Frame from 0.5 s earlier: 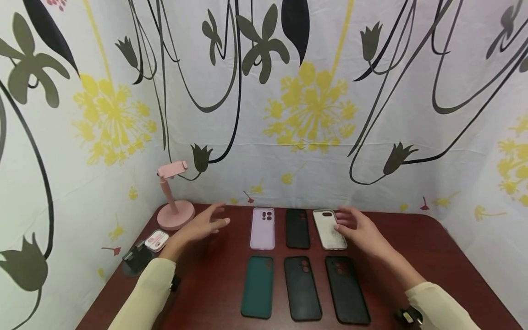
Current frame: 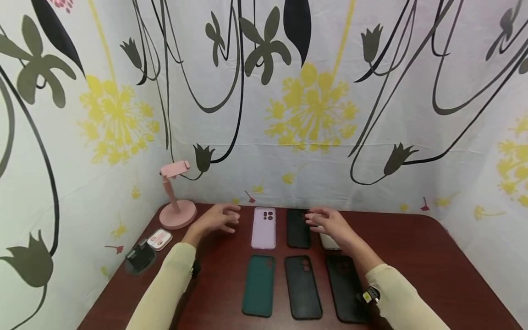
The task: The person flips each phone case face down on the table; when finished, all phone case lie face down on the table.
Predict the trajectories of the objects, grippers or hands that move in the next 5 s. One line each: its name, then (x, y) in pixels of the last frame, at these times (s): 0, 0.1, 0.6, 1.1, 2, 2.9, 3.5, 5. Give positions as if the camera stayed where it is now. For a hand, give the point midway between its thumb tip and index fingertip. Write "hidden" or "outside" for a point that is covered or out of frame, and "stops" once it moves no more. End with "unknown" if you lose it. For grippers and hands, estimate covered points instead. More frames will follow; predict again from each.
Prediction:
left hand: (243, 212) (244, 212) (252, 215) (254, 215) (258, 210) (260, 211) (259, 208) (268, 214)
right hand: (315, 213) (308, 214) (288, 216) (286, 215) (280, 217) (281, 212) (283, 207) (280, 204)

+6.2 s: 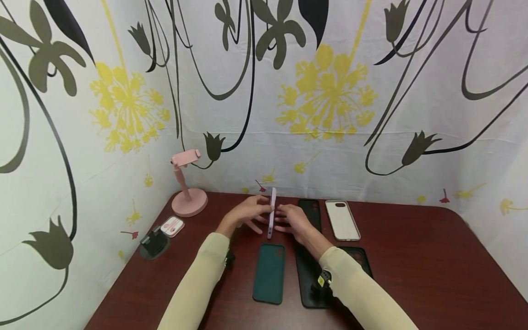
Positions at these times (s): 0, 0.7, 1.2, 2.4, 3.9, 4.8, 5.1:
left hand: (276, 204) (273, 201) (268, 199) (263, 201) (267, 206) (268, 208) (267, 210)

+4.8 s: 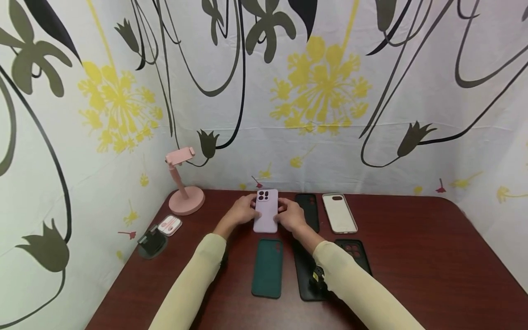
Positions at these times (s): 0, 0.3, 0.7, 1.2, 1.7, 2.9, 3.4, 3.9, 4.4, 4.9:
left hand: (264, 204) (264, 206) (265, 207) (269, 198) (295, 189) (303, 194) (303, 198) (303, 202) (304, 203) (308, 202)
right hand: (281, 208) (281, 209) (281, 211) (286, 202) (312, 193) (323, 197) (320, 197) (324, 195) stops

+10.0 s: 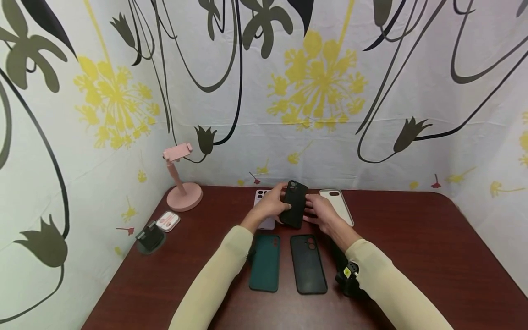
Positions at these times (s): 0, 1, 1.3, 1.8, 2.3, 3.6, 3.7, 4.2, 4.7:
left hand: (295, 194) (294, 196) (295, 198) (295, 202) (296, 208) (316, 189) (319, 189) (328, 193) (334, 197)
right hand: (312, 195) (312, 195) (312, 195) (313, 197) (313, 201) (335, 189) (339, 189) (350, 195) (349, 195)

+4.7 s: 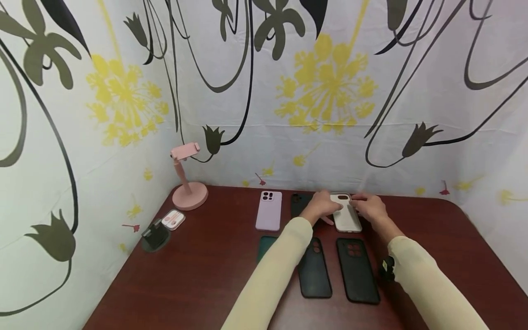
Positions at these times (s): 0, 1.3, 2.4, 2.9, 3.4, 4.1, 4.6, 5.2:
left hand: (341, 201) (342, 201) (349, 199) (352, 201) (353, 198) (346, 192) (342, 190) (337, 190)
right hand: (356, 199) (362, 192) (363, 187) (358, 190) (357, 195) (350, 196) (356, 195) (358, 197)

